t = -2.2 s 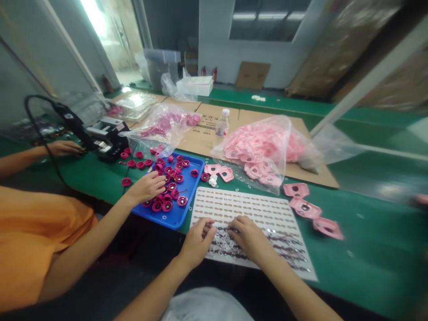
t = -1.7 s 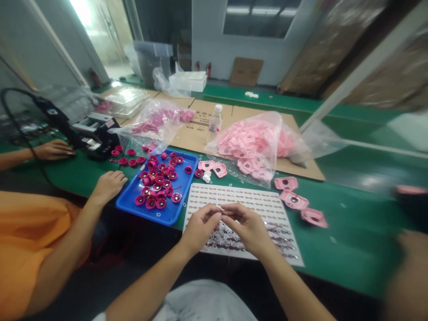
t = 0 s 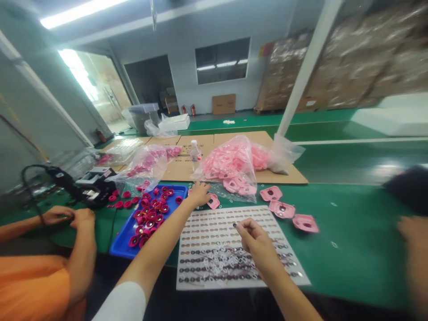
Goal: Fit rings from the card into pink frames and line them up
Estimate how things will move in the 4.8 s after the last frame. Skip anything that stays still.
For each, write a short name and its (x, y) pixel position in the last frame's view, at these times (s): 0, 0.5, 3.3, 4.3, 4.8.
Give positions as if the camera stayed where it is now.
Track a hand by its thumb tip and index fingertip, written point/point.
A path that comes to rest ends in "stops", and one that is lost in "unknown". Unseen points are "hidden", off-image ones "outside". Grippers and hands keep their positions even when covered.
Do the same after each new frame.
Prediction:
small dark ring: (235, 226) (212, 204) hidden hidden hidden
pink plastic frame: (213, 201) (209, 208) hidden (179, 234) (253, 208)
round magenta cap: hidden hidden (173, 237) (196, 233) hidden
left hand: (212, 194)/(211, 189) (206, 206)/(206, 207) unknown
right hand: (241, 226)/(243, 233) (221, 208)/(218, 209) (181, 245)/(171, 236) (204, 250)/(197, 229) (270, 208)/(265, 202)

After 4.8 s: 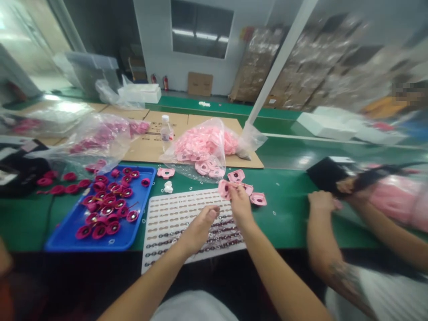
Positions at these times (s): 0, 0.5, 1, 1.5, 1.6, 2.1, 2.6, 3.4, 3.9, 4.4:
pink plastic frame: (226, 189) (243, 182) (225, 183) (225, 183) (225, 183) hidden hidden hidden hidden hidden
small dark ring: hidden hidden hidden (177, 225) (170, 224) (169, 227) (178, 223) (207, 216) (207, 216) (184, 188)
pink plastic frame: (166, 172) (166, 172) (166, 172) (166, 172) (166, 172) (166, 172) (166, 172) (169, 171) (171, 179) (175, 192)
left hand: (211, 213)/(219, 208) (183, 259)/(184, 234) (175, 260)/(180, 232) (175, 230)/(182, 224) (170, 227)/(176, 223) (166, 229)/(173, 225) (175, 221)/(181, 225) (173, 177)/(168, 169) unknown
right hand: (237, 188)/(233, 184) (249, 180)/(254, 175) (222, 220)/(217, 218) (182, 229)/(175, 225) (178, 232)/(170, 225) (177, 227)/(175, 230) (183, 222)/(182, 227) (213, 218)/(215, 221) (215, 219)/(215, 221) (193, 194)/(190, 192)

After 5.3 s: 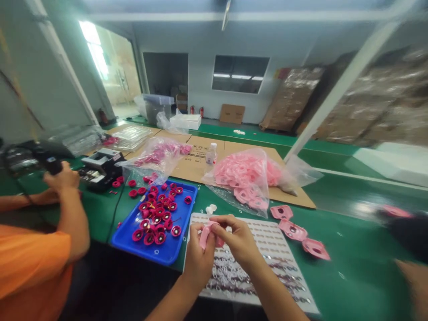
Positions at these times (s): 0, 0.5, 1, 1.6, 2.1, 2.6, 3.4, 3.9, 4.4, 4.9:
pink plastic frame: (210, 235) (184, 242) (151, 235) (142, 235) (161, 232) (192, 245) (246, 310) (305, 281) (318, 229) (319, 235)
round magenta cap: (188, 200) (188, 200) (188, 200) (184, 200) (186, 224) (212, 244) (239, 287) (290, 266) hidden hidden
left hand: (214, 234)/(213, 228) (196, 246)/(193, 223) (166, 238)/(155, 221) (152, 235)/(150, 229) (150, 228)/(168, 216) (182, 241)/(199, 233) (240, 296)/(245, 279) unknown
right hand: (219, 222)/(215, 219) (188, 226)/(186, 220) (187, 196)/(184, 192) (178, 202)/(175, 199) (184, 231)/(176, 217) (214, 259)/(209, 242) outside/(259, 314) (313, 283)/(311, 264) (332, 212)/(326, 210) (279, 266)/(277, 266)

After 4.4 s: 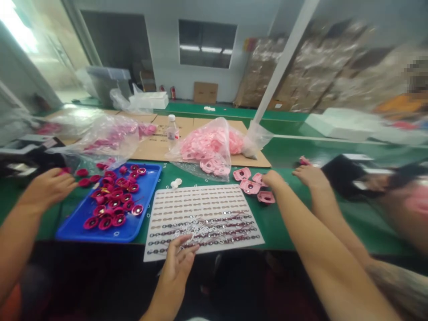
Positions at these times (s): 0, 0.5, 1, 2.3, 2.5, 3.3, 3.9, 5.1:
small dark ring: hidden hidden (219, 218) (246, 209) (247, 212) (198, 213) hidden hidden
pink plastic frame: hidden hidden hidden (215, 163) (217, 163) (194, 218) (145, 237) (110, 246)
left hand: (192, 252)/(190, 238) (179, 256)/(178, 244) (194, 241)/(198, 233) (225, 179)/(223, 173) (231, 172)/(229, 171) unknown
right hand: (269, 161)/(267, 161) (230, 216)/(230, 217) (229, 221)/(224, 220) (252, 211)/(251, 215) (253, 213)/(253, 217) (208, 212)/(205, 214) (155, 224)/(153, 226) (138, 227)/(132, 217)

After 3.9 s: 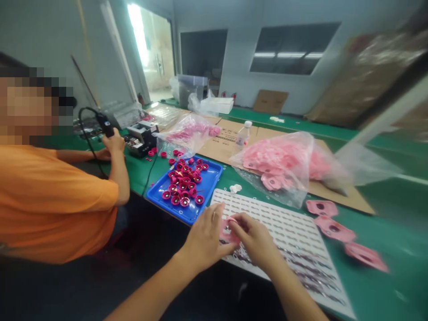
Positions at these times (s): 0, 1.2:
pink plastic frame: (228, 231) (194, 222)
left hand: (237, 239)/(235, 212) (184, 221)/(204, 215)
right hand: (237, 222)/(232, 223) (220, 217)/(216, 207)

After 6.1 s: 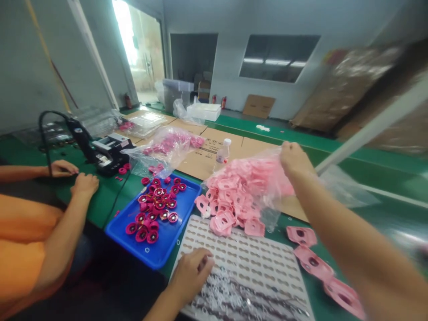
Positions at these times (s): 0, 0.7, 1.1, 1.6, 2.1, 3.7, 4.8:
pink plastic frame: hidden (248, 225) (241, 251) (241, 251) (241, 251) (241, 251) (236, 271)
small dark ring: hidden hidden hidden hidden hidden (280, 297) (241, 287)
left hand: (211, 260)/(215, 258) (200, 260)/(204, 253) (201, 266)/(204, 258) (205, 269)/(208, 261) (210, 270)/(213, 262) (243, 266)/(237, 263) (239, 291)/(242, 296)
right hand: (288, 146)/(288, 150) (241, 243)/(235, 235) (245, 289)/(242, 285) (243, 287)/(240, 285) (246, 288)/(238, 286) (294, 304)/(286, 309) (257, 289)/(248, 274)

